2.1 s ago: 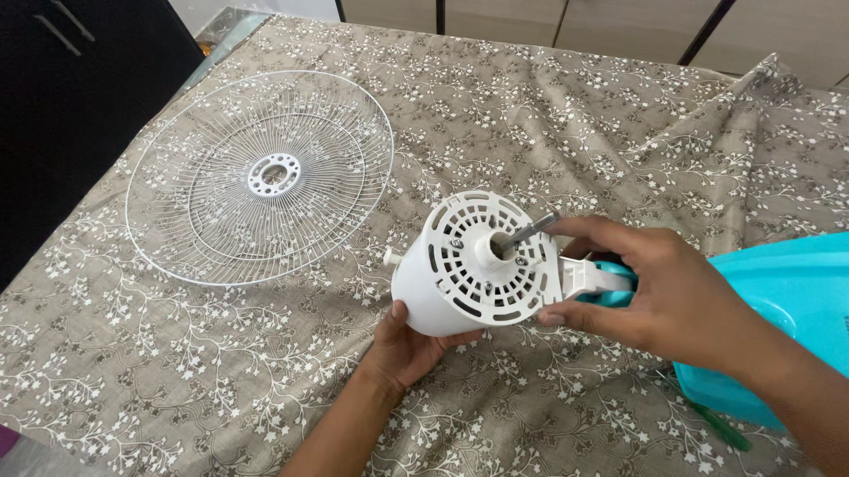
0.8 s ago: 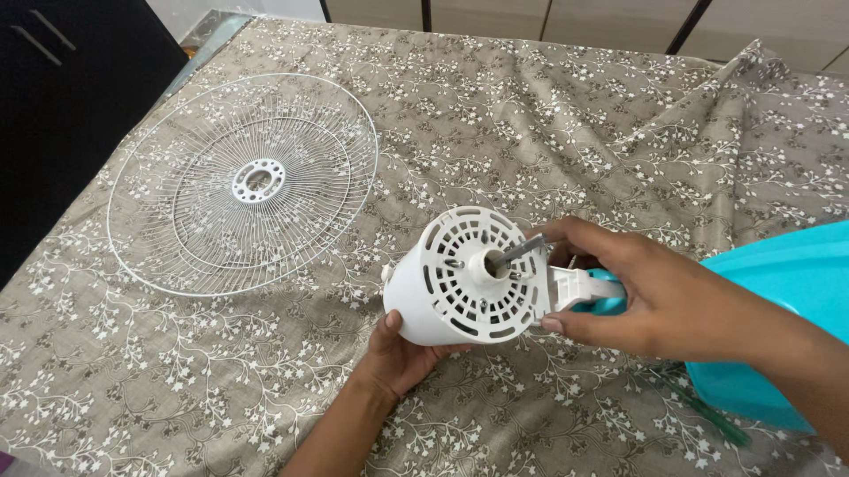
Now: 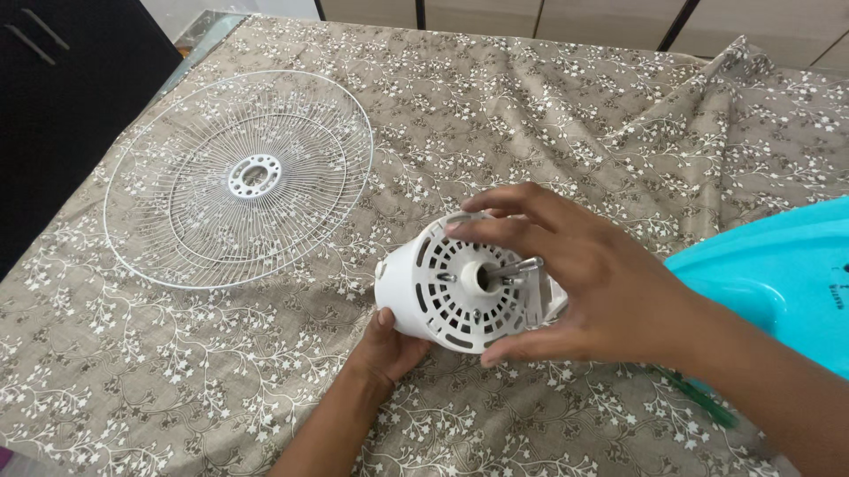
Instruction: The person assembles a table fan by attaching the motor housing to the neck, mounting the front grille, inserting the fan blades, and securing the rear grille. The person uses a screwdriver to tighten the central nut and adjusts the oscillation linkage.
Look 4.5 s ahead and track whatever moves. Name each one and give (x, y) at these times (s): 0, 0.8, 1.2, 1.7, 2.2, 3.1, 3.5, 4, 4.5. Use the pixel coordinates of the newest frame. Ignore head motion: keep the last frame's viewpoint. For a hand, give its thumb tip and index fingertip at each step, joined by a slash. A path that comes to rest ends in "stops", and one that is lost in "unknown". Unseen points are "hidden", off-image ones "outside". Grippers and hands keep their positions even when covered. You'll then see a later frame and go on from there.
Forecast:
turquoise table fan body with white motor: (557, 297) (592, 279) (587, 257) (588, 249) (581, 253) (570, 246) (575, 253) (571, 256) (573, 266)
left hand: (386, 311)/(444, 270) (359, 296)/(423, 257) (349, 281)/(424, 247) (402, 291)/(389, 226) (463, 317)/(420, 236) (467, 316)/(413, 239) (468, 318)/(416, 237) (468, 319)/(416, 235) (464, 328)/(397, 237)
right hand: (491, 366)/(460, 233) (568, 325)/(554, 256) (570, 296)/(564, 231) (566, 289)/(551, 230) (559, 300)/(549, 244) (565, 291)/(540, 252) (607, 297)/(569, 262) (619, 292)/(587, 254) (613, 288)/(587, 258)

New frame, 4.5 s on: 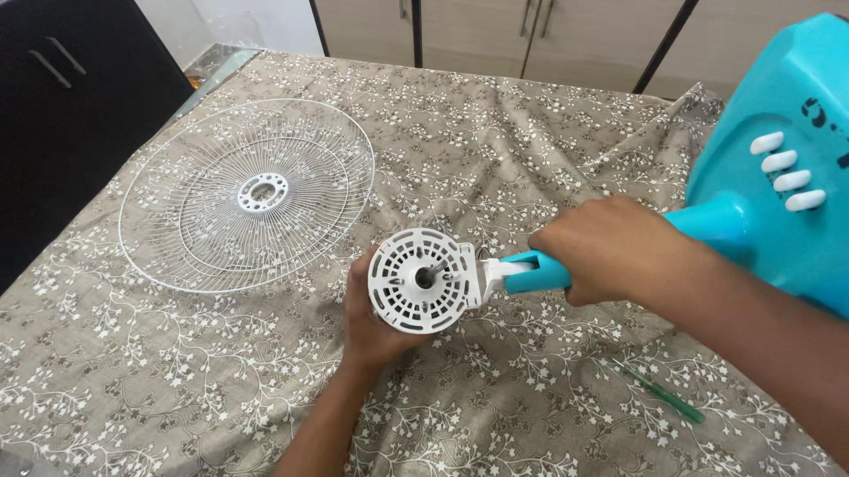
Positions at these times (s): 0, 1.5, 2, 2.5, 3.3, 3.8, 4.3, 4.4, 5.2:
turquoise table fan body with white motor: (547, 270) (581, 243) (604, 259) (616, 260) (619, 252) (621, 267) (603, 264) (602, 266) (616, 265)
translucent fan blades: hidden outside outside outside (818, 238) outside stops
left hand: (449, 328)/(387, 245) (441, 306)/(392, 228) (449, 302)/(395, 220) (451, 303)/(393, 218) (447, 300)/(388, 221) (454, 315)/(408, 231) (406, 303)/(369, 227) (377, 276)/(349, 218) (307, 260)/(306, 252)
right hand: (583, 290)/(560, 264) (795, 305)/(807, 294) unknown

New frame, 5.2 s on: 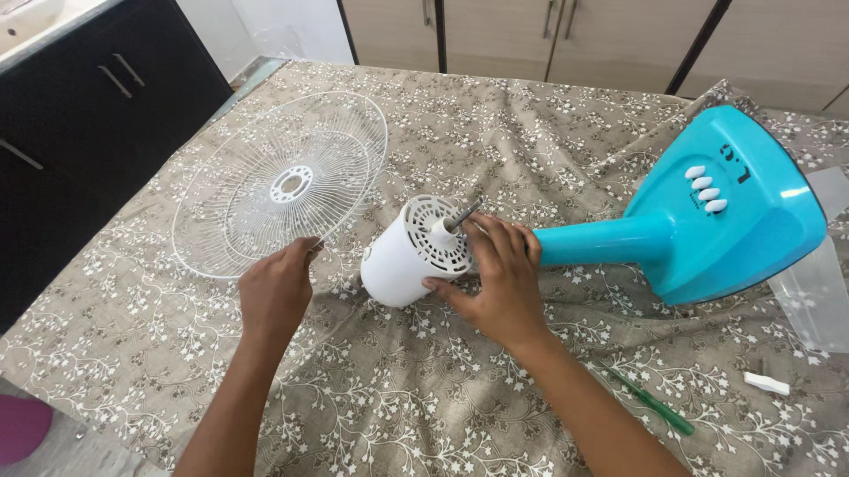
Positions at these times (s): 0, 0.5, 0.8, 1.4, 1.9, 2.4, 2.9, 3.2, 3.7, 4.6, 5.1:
turquoise table fan body with white motor: (570, 245) (572, 242) (614, 228) (614, 228) (633, 231) (571, 237) (571, 249) (557, 248) (544, 256) (537, 279) (587, 277)
white wire fan grille: (291, 183) (317, 166) (365, 83) (454, 94) (465, 114) (458, 140) (449, 77) (496, 120) (501, 147) stops
left hand: (316, 251)/(315, 244) (328, 239)/(326, 227) (357, 232)/(375, 221) (405, 257)/(286, 175) (449, 284)/(404, 205) (450, 286)/(404, 216) (446, 291)/(401, 219) (443, 291)/(398, 218) (440, 293)/(396, 222) (436, 282)/(414, 234) (454, 315)/(430, 247)
right hand: (425, 285)/(463, 225) (433, 283)/(468, 218) (513, 233)/(564, 160) (535, 235)/(530, 227) (539, 249)/(539, 242) (563, 278)/(552, 264) (544, 170)/(547, 152) (512, 180)/(520, 167) (512, 233)/(528, 220) (532, 318)/(525, 279) (512, 237)/(508, 219)

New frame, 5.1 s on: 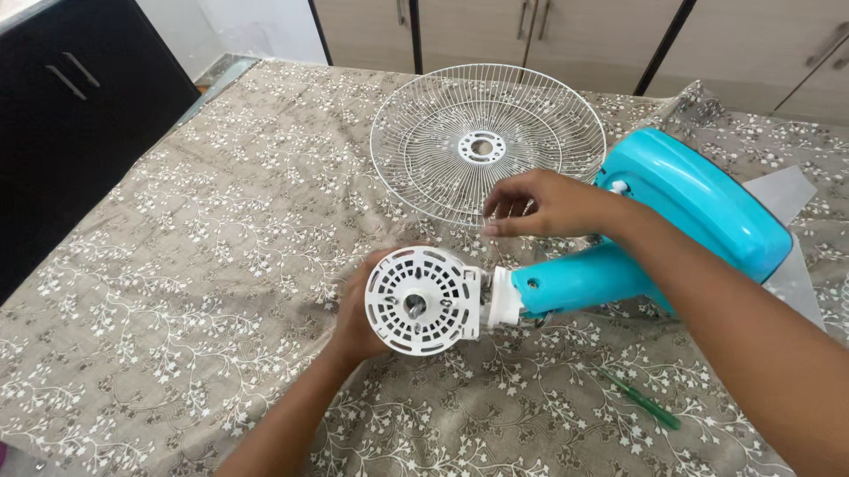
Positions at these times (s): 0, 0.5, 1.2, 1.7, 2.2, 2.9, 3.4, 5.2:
turquoise table fan body with white motor: (570, 282) (536, 251) (537, 250) (478, 253) (519, 240) (470, 229) (466, 223) (525, 157)
white wire fan grille: (482, 147) (471, 141) (457, 125) (371, 73) (349, 233) (331, 272) (319, 277) (380, 206)
left hand: (438, 322)/(413, 255) (440, 328)/(414, 253) (452, 329)/(395, 273) (446, 313)/(384, 247) (392, 328)/(385, 276) (365, 326)/(367, 287) (355, 318)/(359, 285) (472, 286)/(464, 262)
right hand: (494, 242)/(489, 222) (513, 246)/(495, 218) (497, 185)/(479, 160) (515, 240)/(477, 230) (524, 394)/(473, 374) (496, 376)/(449, 356) (481, 352)/(441, 321) unknown

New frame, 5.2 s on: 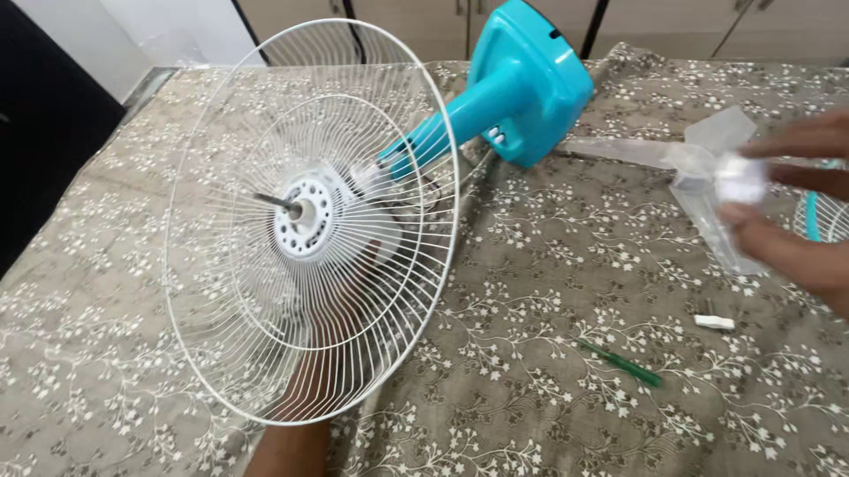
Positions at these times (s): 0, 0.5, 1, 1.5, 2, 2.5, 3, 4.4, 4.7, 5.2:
turquoise table fan body with white motor: (431, 140) (328, 143) (309, 155) (361, 160) stops
white wire fan grille: (304, 216) (293, 236) (298, 226) (312, 228) stops
white plastic lock nut: hidden (284, 207) (315, 200) (330, 215) (325, 214) (331, 206) (325, 215) stops
left hand: (429, 279)/(418, 256) (398, 284)/(396, 262) (386, 290)/(386, 272) (369, 420)/(367, 394) (321, 248)/(297, 209) (352, 262)/(300, 200) (323, 246)/(303, 210) (309, 224)/(298, 203) (321, 236)/(300, 213) (322, 239)/(296, 216)

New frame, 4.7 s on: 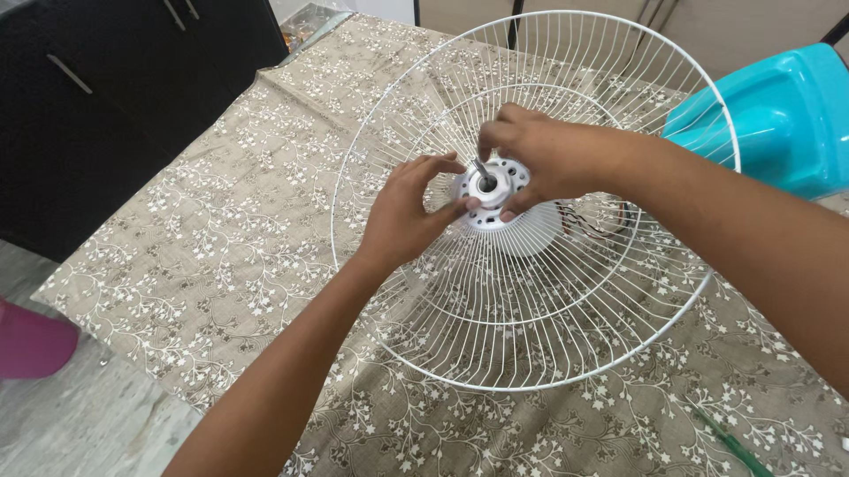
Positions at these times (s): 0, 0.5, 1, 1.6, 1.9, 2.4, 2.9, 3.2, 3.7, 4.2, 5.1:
left hand: (471, 204)/(459, 176) (472, 207)/(455, 177) (465, 192)/(456, 173) (470, 196)/(453, 170) (484, 211)/(451, 169) (477, 206)/(447, 135) (484, 214)/(446, 152) (481, 205)/(452, 153) (486, 209)/(453, 154) (480, 195)/(453, 150) (482, 202)/(449, 143)
right hand: (505, 226)/(487, 160) (505, 223)/(496, 168) (505, 224)/(492, 169) (503, 222)/(482, 158) (498, 224)/(484, 162) (506, 220)/(489, 162) (499, 223)/(498, 167) (500, 224)/(486, 160) (502, 223)/(489, 164) (500, 223)/(514, 171) (499, 222)/(516, 181)

